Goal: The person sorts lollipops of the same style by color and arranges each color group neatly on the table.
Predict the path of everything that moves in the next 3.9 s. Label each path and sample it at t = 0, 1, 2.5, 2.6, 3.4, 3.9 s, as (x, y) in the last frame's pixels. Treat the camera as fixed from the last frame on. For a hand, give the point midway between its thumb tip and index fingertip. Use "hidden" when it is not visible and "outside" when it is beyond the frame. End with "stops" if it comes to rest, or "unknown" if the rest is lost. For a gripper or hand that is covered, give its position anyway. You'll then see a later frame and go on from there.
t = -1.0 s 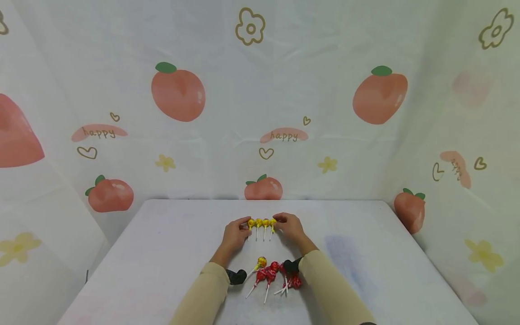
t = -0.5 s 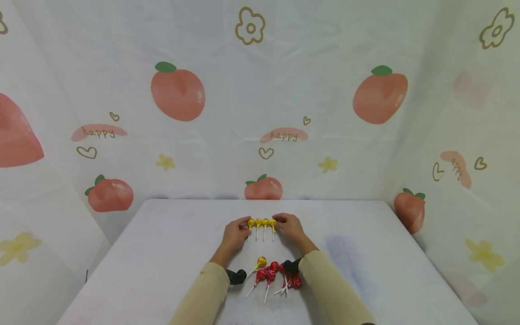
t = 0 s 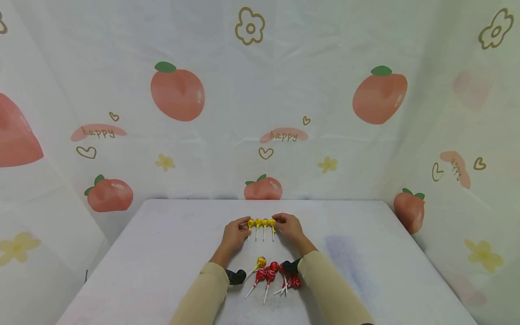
yellow lollipop: (260, 263) (260, 263) (256, 266) (255, 267) (269, 254) (280, 238)
right hand: (271, 223) (272, 218) (252, 261) (252, 264) (265, 257) (275, 238)

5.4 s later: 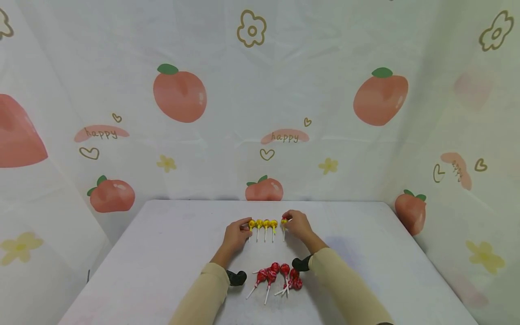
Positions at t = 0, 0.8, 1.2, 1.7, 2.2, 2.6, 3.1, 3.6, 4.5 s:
left hand: (249, 227) (249, 227) (249, 227) (249, 227) (249, 227) (249, 226) (246, 226) (245, 233) (274, 266)
right hand: (281, 223) (278, 225) (277, 225) (278, 223) (278, 223) (279, 223) (282, 223) (283, 230) (279, 263)

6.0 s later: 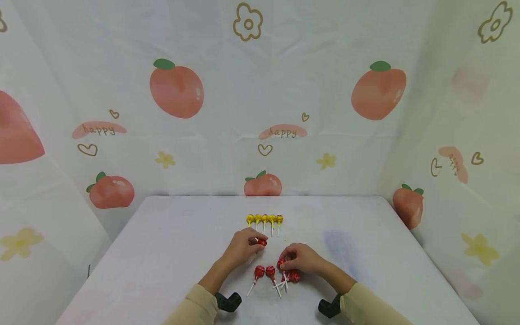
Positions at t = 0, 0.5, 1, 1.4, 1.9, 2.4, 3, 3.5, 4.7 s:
red lollipop: (262, 242) (245, 242) stops
red lollipop: (281, 265) (281, 265) (282, 265) (282, 265) (283, 263) (274, 240) (259, 239) (257, 243) (254, 244)
left hand: (264, 245) (245, 241) stops
right hand: (277, 266) (277, 266) (277, 266) (277, 266) (278, 263) (270, 241) (256, 238) (253, 241) (251, 244)

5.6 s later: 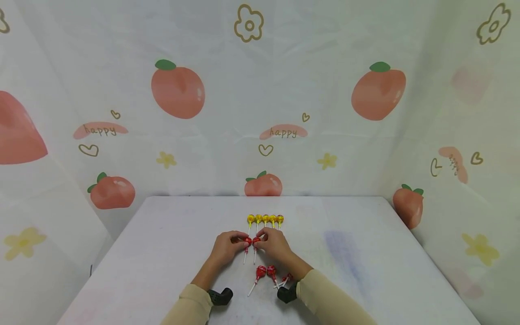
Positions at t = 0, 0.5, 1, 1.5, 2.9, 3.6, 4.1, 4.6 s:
red lollipop: (260, 274) (260, 274) (260, 274) (260, 274) (259, 273) (260, 269) (264, 250) (266, 244)
right hand: (252, 243) (252, 243) (253, 243) (257, 239) (256, 275) (257, 270) (260, 251) (262, 244)

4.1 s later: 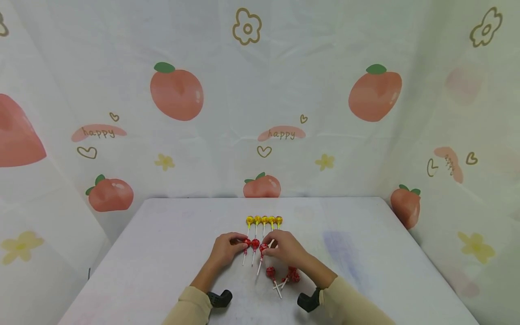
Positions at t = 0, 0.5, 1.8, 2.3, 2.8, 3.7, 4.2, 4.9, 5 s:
right hand: (259, 252) (261, 245) (260, 245) (260, 244) (261, 245) (262, 240) (262, 243) (262, 268) (263, 271)

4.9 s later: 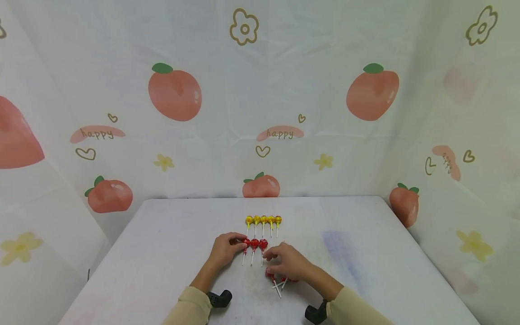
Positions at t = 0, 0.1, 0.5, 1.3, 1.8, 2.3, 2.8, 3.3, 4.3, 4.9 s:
red lollipop: (271, 274) (271, 274) (270, 272) (271, 259) (275, 246) (275, 240) (273, 243) stops
right hand: (262, 268) (262, 270) (265, 274) (266, 260) (269, 246) (270, 238) (268, 242) stops

